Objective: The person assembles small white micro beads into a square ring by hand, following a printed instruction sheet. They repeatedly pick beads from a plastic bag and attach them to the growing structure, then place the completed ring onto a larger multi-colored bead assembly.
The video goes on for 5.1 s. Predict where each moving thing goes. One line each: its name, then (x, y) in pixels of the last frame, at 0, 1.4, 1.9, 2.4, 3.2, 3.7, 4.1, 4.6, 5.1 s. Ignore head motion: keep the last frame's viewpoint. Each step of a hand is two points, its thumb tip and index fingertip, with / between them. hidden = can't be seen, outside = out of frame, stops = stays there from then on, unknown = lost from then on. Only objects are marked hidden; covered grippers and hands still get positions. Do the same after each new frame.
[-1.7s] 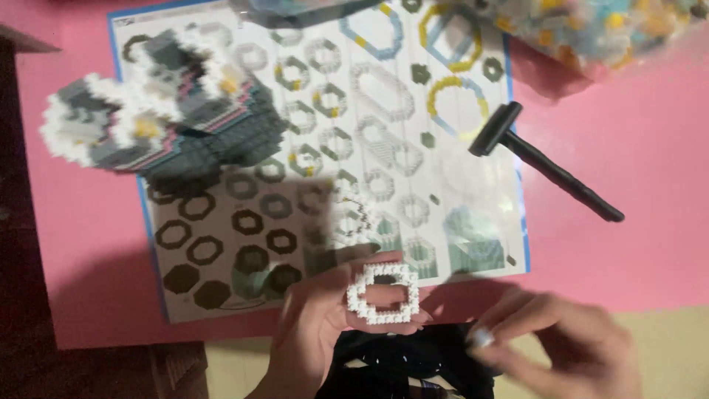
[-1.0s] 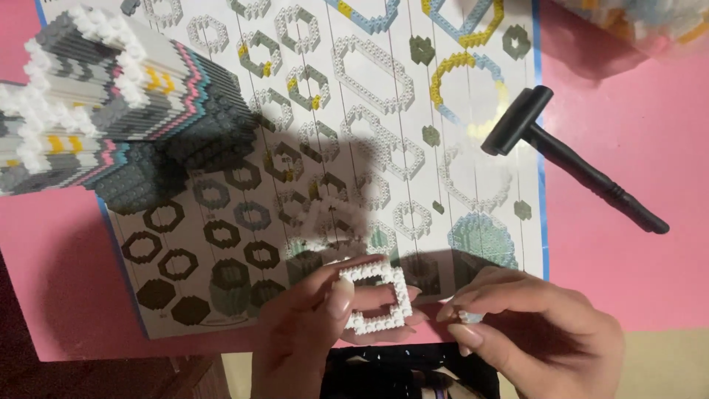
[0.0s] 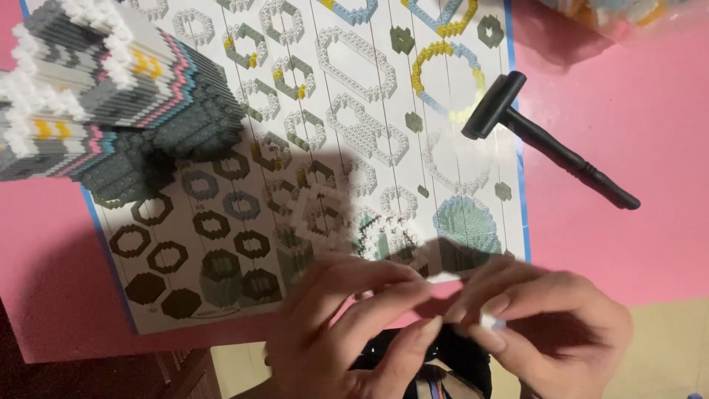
white micro-bead ring: (388, 243) (388, 243) (388, 243) (388, 243) (388, 243) (388, 243) (388, 243) (388, 243) (396, 262)
tiny white bead: (487, 321) (430, 311) hidden hidden hidden hidden hidden (499, 350) (501, 330)
tiny light blue bead: (498, 325) (437, 319) hidden hidden hidden hidden hidden hidden hidden
left hand: (434, 296)/(431, 275) (423, 308)/(441, 332) (421, 305)/(440, 331) (294, 298)/(326, 296) (270, 296)/(291, 291) (324, 352)/(365, 352) (444, 371)/(470, 366) (434, 282)/(374, 238) (420, 269)/(405, 246)
right hand: (473, 333)/(490, 315) (434, 320)/(429, 294) (416, 344)/(415, 311) outside outside outside/(330, 347) (461, 376)/(453, 364) (494, 352)/(491, 337) (479, 330)/(497, 317)

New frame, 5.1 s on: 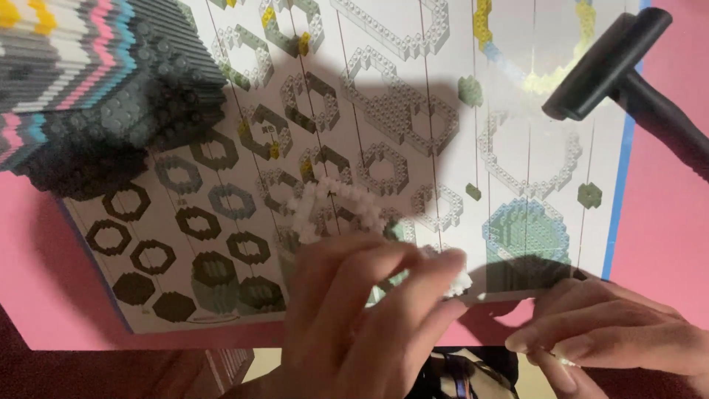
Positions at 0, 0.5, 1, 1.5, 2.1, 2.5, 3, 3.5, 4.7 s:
white micro-bead ring: (434, 274) (446, 333) (388, 323) (397, 291) (402, 314) (393, 300) (393, 331) (371, 336) (368, 348)
tiny white bead: (565, 360) (564, 333) (563, 323) (557, 314) (544, 308) (540, 311) (533, 324) (498, 352) outside
left hand: (465, 280)/(451, 260) (437, 346)/(445, 350) (374, 315)/(369, 267) (323, 286)/(399, 237) (358, 311)/(387, 248) (334, 285)/(385, 258) (339, 292)/(359, 268) (378, 341)/(361, 289) (382, 317)/(404, 338)
right hand: (532, 352)/(564, 346) (546, 326)/(555, 318) (541, 315)/(563, 315) (532, 308)/(546, 315) (519, 307)/(553, 307) (519, 309)/(550, 311) (516, 324)/(529, 324) (499, 364)/(490, 338) outside/(489, 386)

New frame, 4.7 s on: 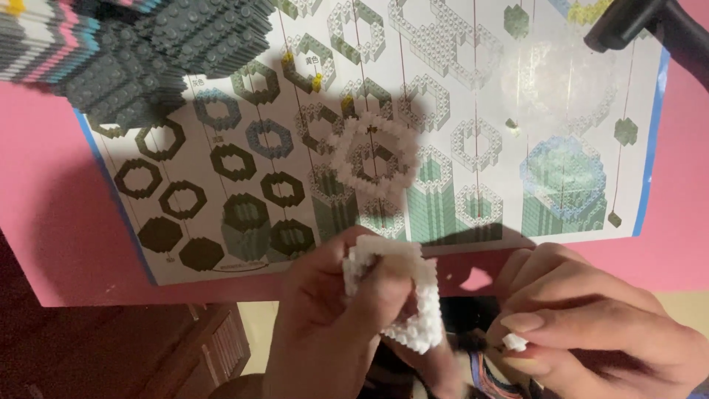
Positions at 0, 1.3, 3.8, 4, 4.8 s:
white micro-bead ring: (394, 290) (382, 287) (410, 269) stops
tiny white bead: (514, 342) (549, 373) (507, 213) (494, 211) (494, 214)
left hand: (410, 256)/(428, 281) (414, 229)/(390, 312) (468, 233)/(431, 290) (473, 239)/(433, 288) (470, 233)/(436, 289)
right hand: (514, 353)/(514, 322) (549, 376)/(548, 367) (481, 201)/(507, 193) (481, 217)/(501, 195) (474, 197)/(495, 191)

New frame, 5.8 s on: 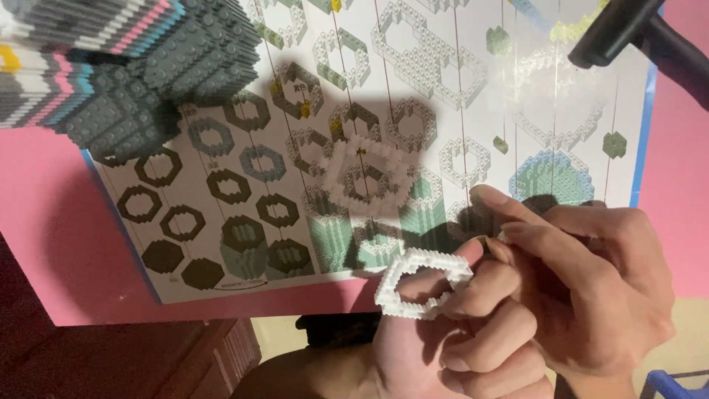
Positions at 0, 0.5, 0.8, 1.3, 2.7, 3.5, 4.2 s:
white micro-bead ring: (423, 284) (414, 339) (459, 364) (412, 301) (403, 341) (409, 339) (421, 351)
tiny white bead: (502, 236) (504, 243) (510, 251) (586, 333) (490, 343) (489, 349) (493, 360)
left hand: (472, 251)/(447, 323) (411, 266)/(430, 339) (404, 298)/(473, 359) (396, 278)/(399, 295) (434, 330)/(453, 332) (438, 327)/(450, 326) (454, 336)/(460, 331)
right hand: (489, 206)/(520, 211) (495, 224)/(517, 224) (503, 235)/(522, 231) (569, 325)/(590, 325) (487, 345)/(490, 320) (491, 346)/(492, 332) (499, 353)/(496, 339)

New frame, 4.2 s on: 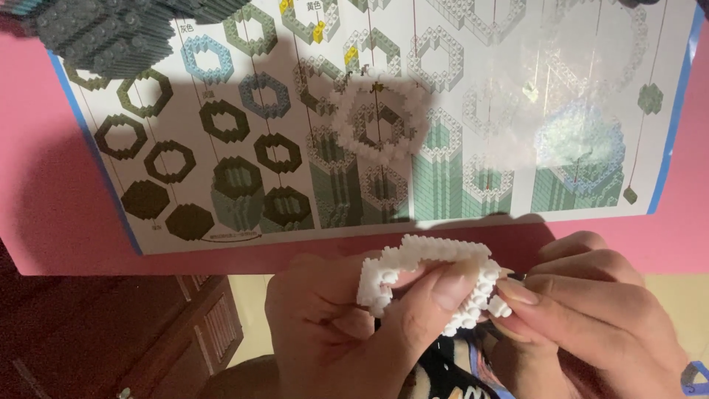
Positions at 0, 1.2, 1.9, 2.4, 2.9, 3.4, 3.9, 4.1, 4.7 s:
white micro-bead ring: (429, 284) (431, 282) (427, 282) (430, 314) (430, 330) (418, 303) (413, 302) (383, 284) (371, 259)
tiny white bead: (500, 307) (485, 297) (471, 292) hidden hidden hidden hidden hidden hidden
left hand: (468, 266)/(473, 265) (458, 270)/(432, 328) (446, 279)/(437, 290) (427, 295)/(475, 295) (438, 318)/(478, 332) (462, 303)/(425, 309) (409, 269)/(401, 256) (396, 251)/(397, 254) (371, 236)/(410, 246)
right hand: (506, 300)/(505, 285) (494, 304)/(489, 290) (510, 380)/(471, 275) (486, 333)/(482, 292) (477, 357)/(464, 331) (460, 334)/(454, 316) (444, 331)/(452, 324) (481, 324)/(457, 266) (367, 313)/(431, 216)

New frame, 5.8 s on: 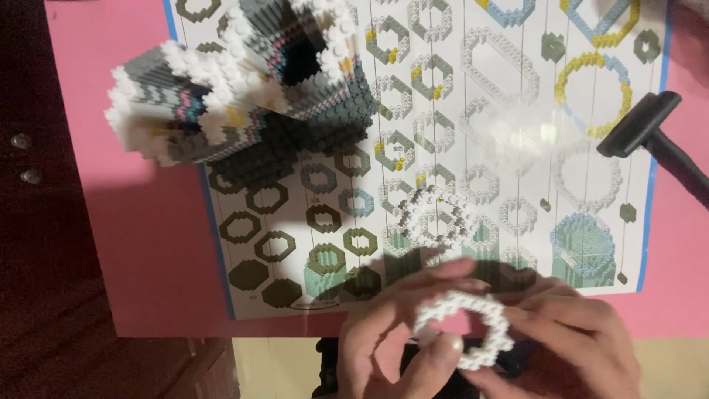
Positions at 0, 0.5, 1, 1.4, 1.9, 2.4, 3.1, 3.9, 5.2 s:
white micro-bead ring: (463, 330) (502, 257) (502, 257) (525, 267) (646, 245) stops
white micro-bead ring: (434, 217) (434, 217) (434, 217) (412, 250) (388, 230) (450, 302) (497, 347) (541, 273) (464, 313)
striped gray and white bead tower: (194, 116) (194, 116) (194, 116) (194, 116) (194, 116) (194, 116) (194, 116) (212, 210) (483, 345)
left hand: (454, 333)/(465, 285) (465, 281)/(462, 192) (466, 288)/(445, 205) (450, 281)/(397, 240) (421, 253)/(355, 230) (484, 340)/(446, 266) (521, 350)/(549, 349) (297, 225)/(204, 157) (498, 393)/(485, 247)
right hand: (459, 362)/(512, 310) (504, 302)/(564, 248) (495, 310)/(564, 251) (512, 300)/(575, 250) (584, 277)/outside (465, 361)/(493, 286) outside/(486, 297) (505, 303)/(579, 254) (422, 379)/(530, 274)

